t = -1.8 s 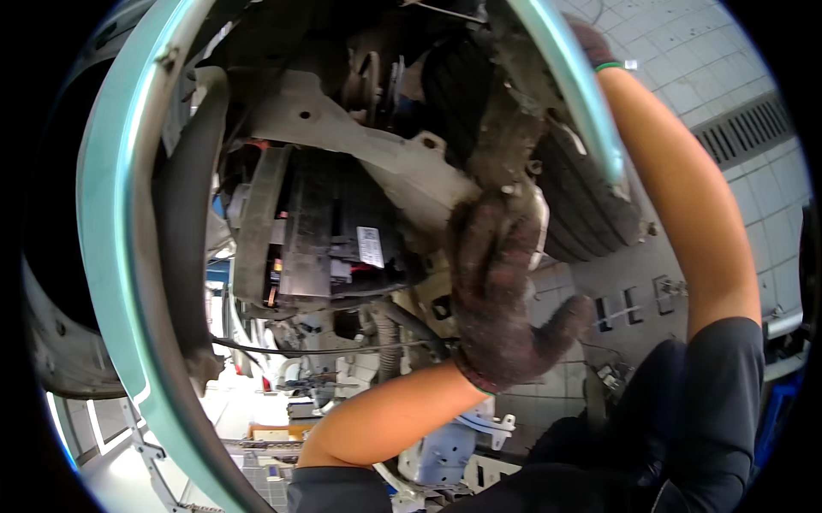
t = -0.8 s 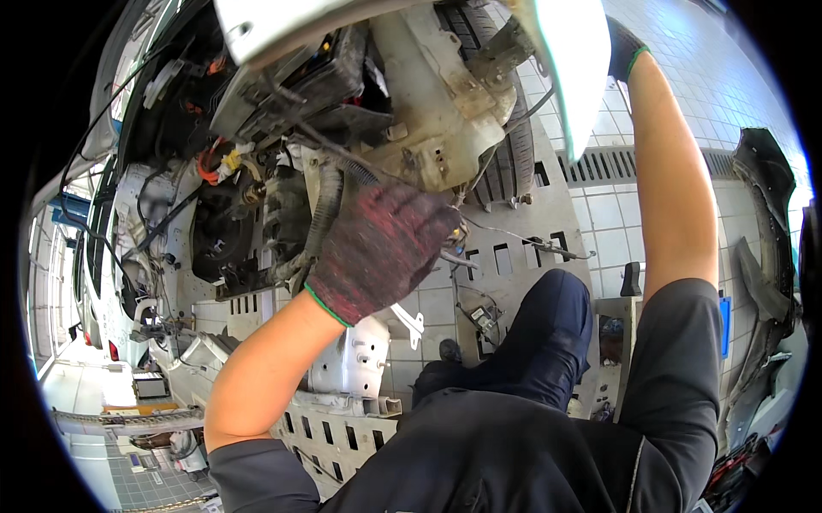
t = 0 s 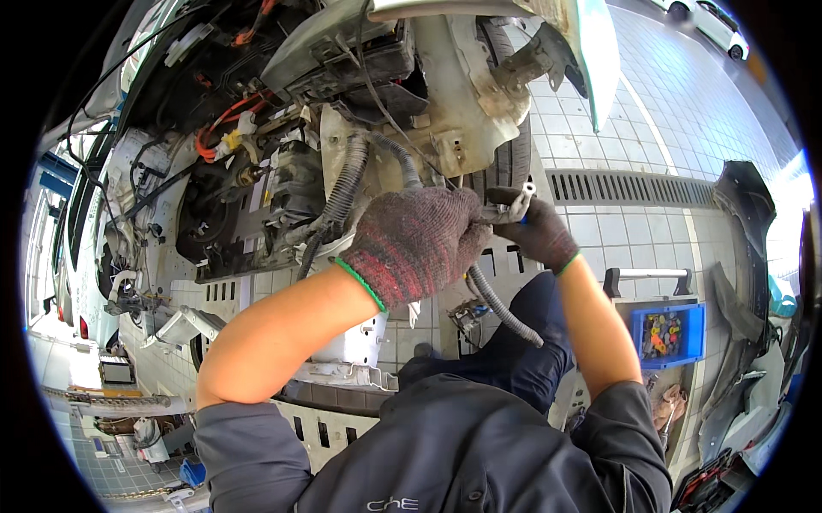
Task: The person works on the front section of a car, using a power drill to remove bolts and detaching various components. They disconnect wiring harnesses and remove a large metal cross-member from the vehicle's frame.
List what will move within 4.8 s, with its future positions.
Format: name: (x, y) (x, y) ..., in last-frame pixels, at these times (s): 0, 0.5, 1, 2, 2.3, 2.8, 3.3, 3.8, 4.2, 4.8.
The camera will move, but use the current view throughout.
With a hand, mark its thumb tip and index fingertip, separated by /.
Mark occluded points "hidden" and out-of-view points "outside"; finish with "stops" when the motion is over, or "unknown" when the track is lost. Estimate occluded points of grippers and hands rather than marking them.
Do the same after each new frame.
black fuse box with red wires: (337, 51) (337, 51) (337, 51) (365, 45) (347, 17) (383, 22) (263, 24) (271, 28) (264, 38) (270, 34)
corrugated wiring harness: (349, 180) (341, 183) (327, 173) (339, 184) stops
blue-handled pry tool: hidden (576, 181) (565, 200) (535, 346) (511, 328) (494, 307) (497, 302) (375, 173) (409, 87) (423, 101)
left hand: (478, 231)/(461, 221) (468, 274)/(490, 207) (340, 262)/(331, 197) (324, 86)/(346, 3) (319, 40)/outside (366, 67)/(394, 45) (270, 50)/(261, 15) (263, 48)/(261, 10) (260, 47)/(255, 12) (272, 41)/outside
right hand: (492, 217)/(491, 200) (545, 184)/(553, 158) (550, 192)/(560, 168) (573, 328)/(561, 320) (538, 316)/(542, 307) (527, 287)/(522, 279) (542, 291)/(529, 282) (350, 150)/(362, 107) (348, 49)/(352, 46) (387, 61)/(391, 53)

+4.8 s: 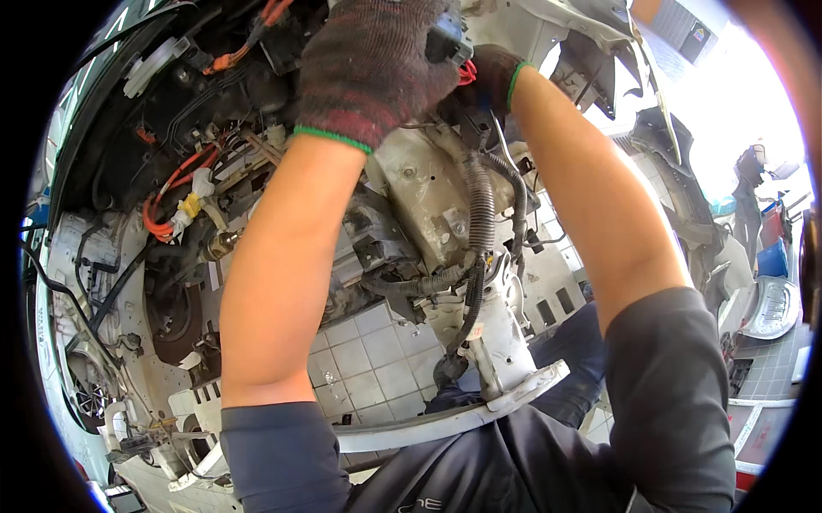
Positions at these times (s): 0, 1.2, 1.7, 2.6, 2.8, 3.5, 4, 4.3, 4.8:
black fuse box with red wires: (443, 38) (311, 123) (318, 155) stops
corrugated wiring harness: (480, 212) (469, 216) (473, 210) (474, 226) stops
blue-handled pry tool: (497, 128) (499, 201) (493, 215) (674, 204) (517, 167) (485, 214) (500, 186) (511, 175) (502, 170)
left hand: (456, 49)/outside (308, 172)/(258, 124) (445, 209)/(456, 165) (451, 252)/(470, 226) (444, 258)/(458, 232) (443, 265)/(454, 235) (439, 262)/(455, 236) (436, 259)/(456, 234) (432, 262)/(451, 236)
right hand: (456, 89)/(453, 80) (475, 207)/(487, 184) (473, 218)/(484, 166) (721, 153)/(699, 119) (534, 203)/(536, 155) (498, 213)/(495, 201) (522, 184)/(517, 206) (518, 196)/(526, 195) (508, 188)/(520, 190)

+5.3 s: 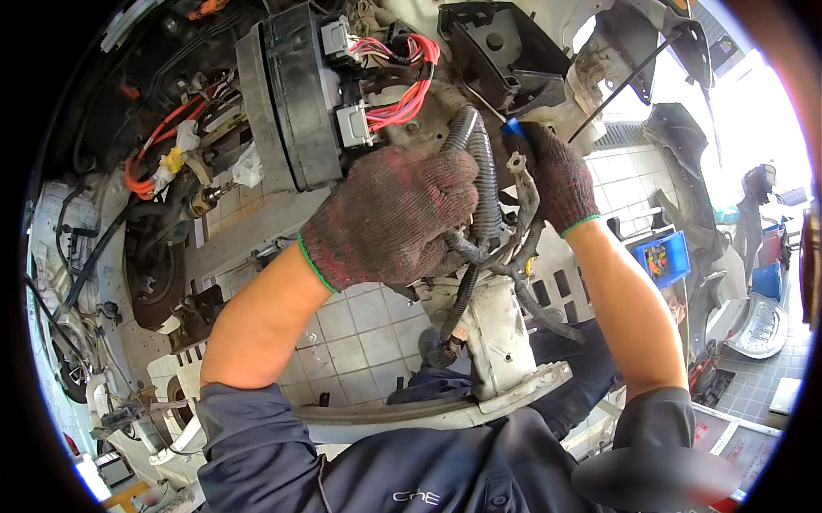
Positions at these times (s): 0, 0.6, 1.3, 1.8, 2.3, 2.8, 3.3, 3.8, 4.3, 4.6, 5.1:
corrugated wiring harness: (485, 199) (479, 205) (383, 183) (346, 208) (417, 248) stops
blue-handled pry tool: (509, 123) (505, 113) (385, 120) (359, 161) (556, 204) (650, 317) (656, 334) (640, 324) stops
yellow cordless impact driver: (669, 355) (669, 355) (669, 355) (669, 355) (669, 355) (669, 355) (669, 355) (669, 355) (681, 359) (739, 374) (719, 179)
thin black cable: (616, 92) (616, 92) (616, 92) (616, 92) (616, 92) (616, 92) (616, 92) (616, 92) (616, 92) (602, 123) (579, 125)
left hand: (431, 230)/(463, 207) (426, 243)/(448, 218) (352, 266)/(383, 223) (374, 344)/(387, 313) (472, 438)/(505, 393) (480, 174)/(488, 123) (418, 210)/(411, 180) (497, 109)/(479, 55) (499, 83)/(489, 61) (524, 126)/(529, 101) (531, 157)/(519, 115)
right hand: (514, 142)/(519, 132) (501, 133)/(514, 117) (391, 182)/(410, 162) (379, 230)/(377, 223) (545, 246)/(538, 200) (629, 323)/(623, 327) (640, 331)/(636, 336) (659, 355)/(649, 353) (670, 364)/(663, 364) (725, 373)/(724, 367) (718, 229)/(740, 170)

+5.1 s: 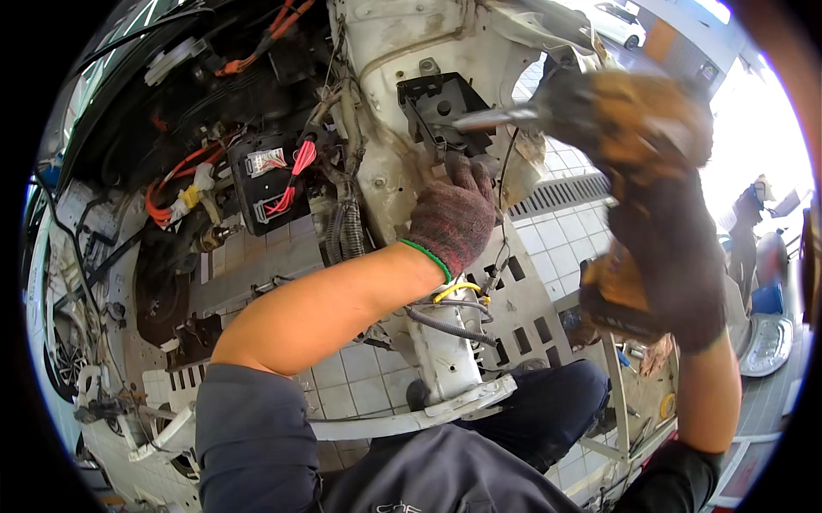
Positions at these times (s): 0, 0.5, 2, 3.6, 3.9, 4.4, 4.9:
yellow cordless impact driver: (632, 180) (583, 140) (641, 321) (522, 156) (516, 159) (510, 169) (526, 160)
left hand: (473, 201)/(460, 167) (469, 135)/(464, 135) (500, 253)/(511, 247) (490, 213)/(490, 198) (491, 218)/(490, 197) (499, 225)/(490, 206) (468, 178)/(467, 169)
right hand: (627, 221)/(642, 161) (570, 175)/(612, 129) (585, 323)/(595, 315) (499, 158)/(501, 150) (508, 140)/(517, 141) (508, 145)/(509, 135) (495, 158)/(505, 149)

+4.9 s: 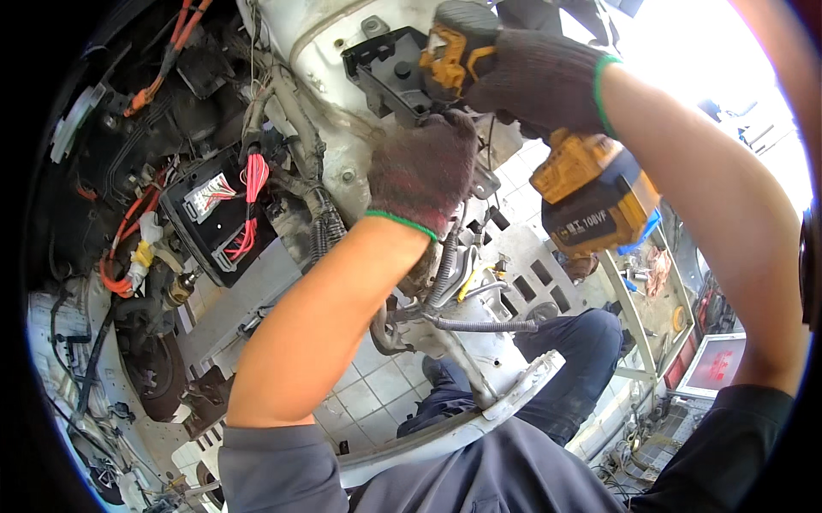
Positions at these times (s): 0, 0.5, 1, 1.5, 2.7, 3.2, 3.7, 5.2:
yellow cordless impact driver: (527, 115) (520, 110) (516, 103) (512, 96) (515, 112) (516, 107) (505, 89) (514, 98)
left hand: (452, 146)/(447, 136) (467, 176)/(453, 142) (458, 181)/(456, 141) (462, 187)/(456, 143) (466, 180)/(457, 151) (468, 181)/(460, 153) (467, 185)/(459, 143) (466, 188)/(460, 144)
right hand: (487, 118)/(492, 105) (493, 106)/(493, 104) (496, 100)/(512, 99) (495, 102)/(497, 91) (457, 108)/(473, 113) (466, 101)/(472, 104) (462, 98)/(462, 96) (477, 102)/(479, 104)

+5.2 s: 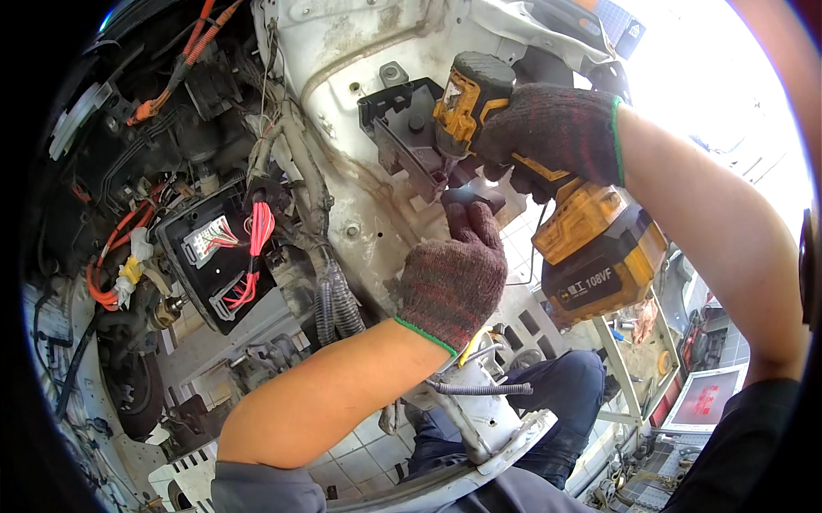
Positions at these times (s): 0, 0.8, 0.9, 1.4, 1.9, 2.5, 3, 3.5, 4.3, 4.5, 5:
yellow cordless impact driver: (529, 169) (556, 182) (556, 176) (537, 176) (531, 181) (524, 180) (525, 181) (528, 194) (540, 212) (564, 268) (591, 352)
left hand: (471, 253)/(469, 208) (468, 232)/(467, 205) (467, 235)/(469, 204) (458, 250)/(464, 218) (458, 247)/(464, 218) (460, 245)/(467, 212) (460, 239)/(460, 217) (428, 173)/(430, 172) (429, 147)/(423, 146) (455, 164)/(448, 155) (541, 297)/(550, 286)
right hand: (494, 173)/(493, 171) (538, 189)/(537, 183) (537, 190)/(535, 179) (530, 197)/(523, 175) (526, 204)/(519, 176) (510, 202)/(504, 187) (512, 205)/(506, 196) (520, 211)/(516, 205) (531, 244)/(525, 197) (543, 298)/(524, 254) (567, 359)/(575, 327)

